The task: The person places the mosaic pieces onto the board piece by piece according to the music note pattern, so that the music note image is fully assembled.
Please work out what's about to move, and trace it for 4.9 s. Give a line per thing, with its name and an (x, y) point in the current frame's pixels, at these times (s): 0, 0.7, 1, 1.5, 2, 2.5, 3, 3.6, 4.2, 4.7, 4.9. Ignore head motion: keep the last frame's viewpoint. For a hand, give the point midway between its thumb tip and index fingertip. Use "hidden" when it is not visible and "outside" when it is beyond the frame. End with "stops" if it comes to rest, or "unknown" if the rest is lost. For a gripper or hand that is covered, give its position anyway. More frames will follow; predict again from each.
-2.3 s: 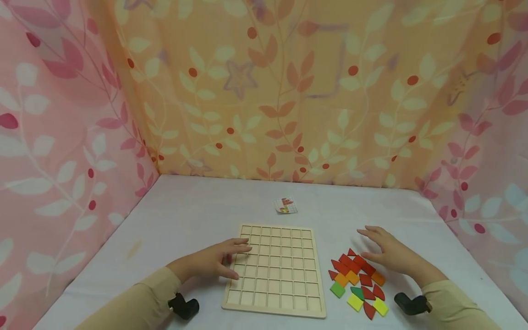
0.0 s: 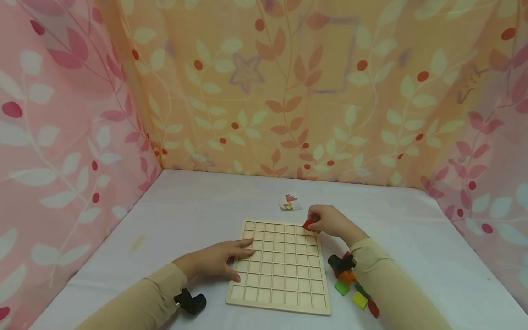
red square tile: (309, 225) (281, 226) stops
red triangle tile: (356, 251) (356, 251) (356, 251) (356, 251) (356, 251) (356, 251) (356, 251) (355, 251) (354, 249) (331, 232) (317, 229)
right hand: (308, 228) (281, 225) (279, 226) (281, 227) (285, 226) (318, 221) (347, 239) (356, 253) (353, 251) (330, 234) (317, 230)

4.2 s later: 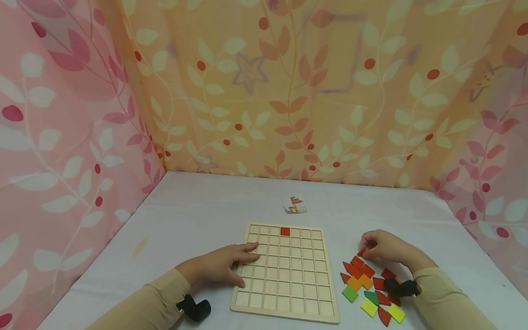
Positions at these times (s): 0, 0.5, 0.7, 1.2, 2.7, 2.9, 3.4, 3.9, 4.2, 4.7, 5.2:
red triangle tile: (361, 253) (338, 235) (323, 233) (299, 231) (293, 232) stops
right hand: (361, 255) (337, 237) (323, 233) (300, 231) (294, 234) (294, 235) (311, 233) (342, 250) (354, 262) (356, 264) (355, 267)

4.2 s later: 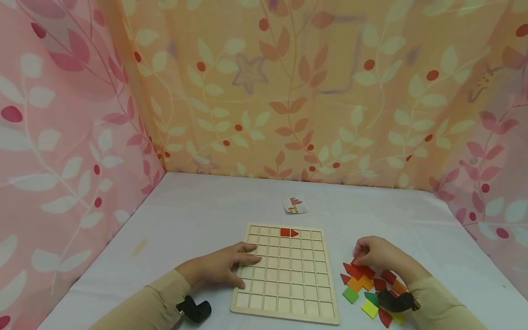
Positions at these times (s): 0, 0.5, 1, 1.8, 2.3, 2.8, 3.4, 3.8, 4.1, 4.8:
red square tile: (356, 263) (356, 262) (356, 260) (314, 243) (288, 239) (285, 241) stops
right hand: (355, 262) (357, 265) (355, 267) (313, 243) (290, 238) (286, 239) (286, 241) (292, 238) (310, 238) (355, 263)

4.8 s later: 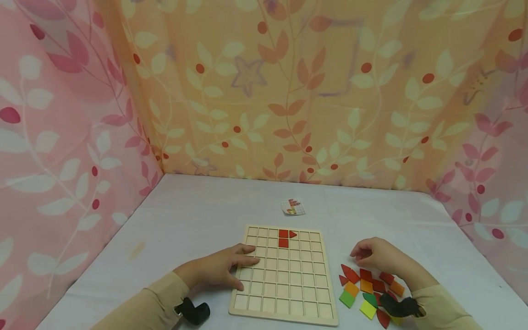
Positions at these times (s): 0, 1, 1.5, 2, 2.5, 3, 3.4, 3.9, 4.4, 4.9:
red square tile: (365, 274) (365, 274) (357, 262) (324, 241) (300, 240) (294, 243) stops
right hand: (353, 264) (366, 279) (355, 265) (325, 241) (301, 239) (296, 243) (296, 243) (304, 238) (331, 250) (344, 270)

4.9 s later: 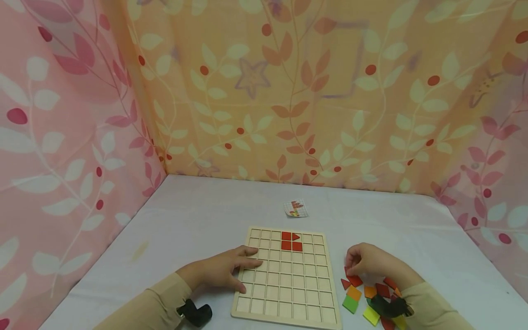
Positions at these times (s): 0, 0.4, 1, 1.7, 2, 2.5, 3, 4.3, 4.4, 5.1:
red triangle tile: (347, 271) (344, 273) (343, 272) (340, 271) (335, 257) (312, 246) (307, 247) stops
right hand: (348, 274) (346, 277) (340, 274) (340, 271) (335, 258) (313, 243) (305, 246) (319, 243) (324, 243) (353, 276)

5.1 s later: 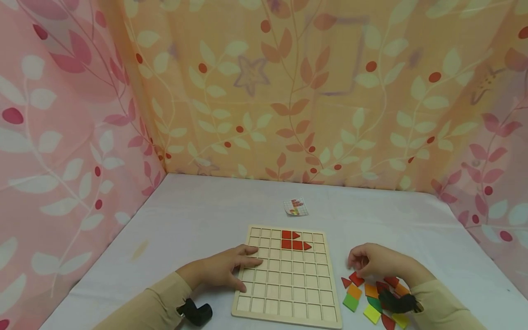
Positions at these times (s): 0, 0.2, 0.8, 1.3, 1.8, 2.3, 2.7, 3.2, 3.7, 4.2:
red square tile: (356, 279) (356, 279) (358, 278) (348, 262) (311, 250) (290, 250) (287, 253) stops
right hand: (353, 275) (356, 280) (357, 279) (346, 263) (311, 249) (292, 249) (288, 250) (287, 254) (292, 254) (328, 250)

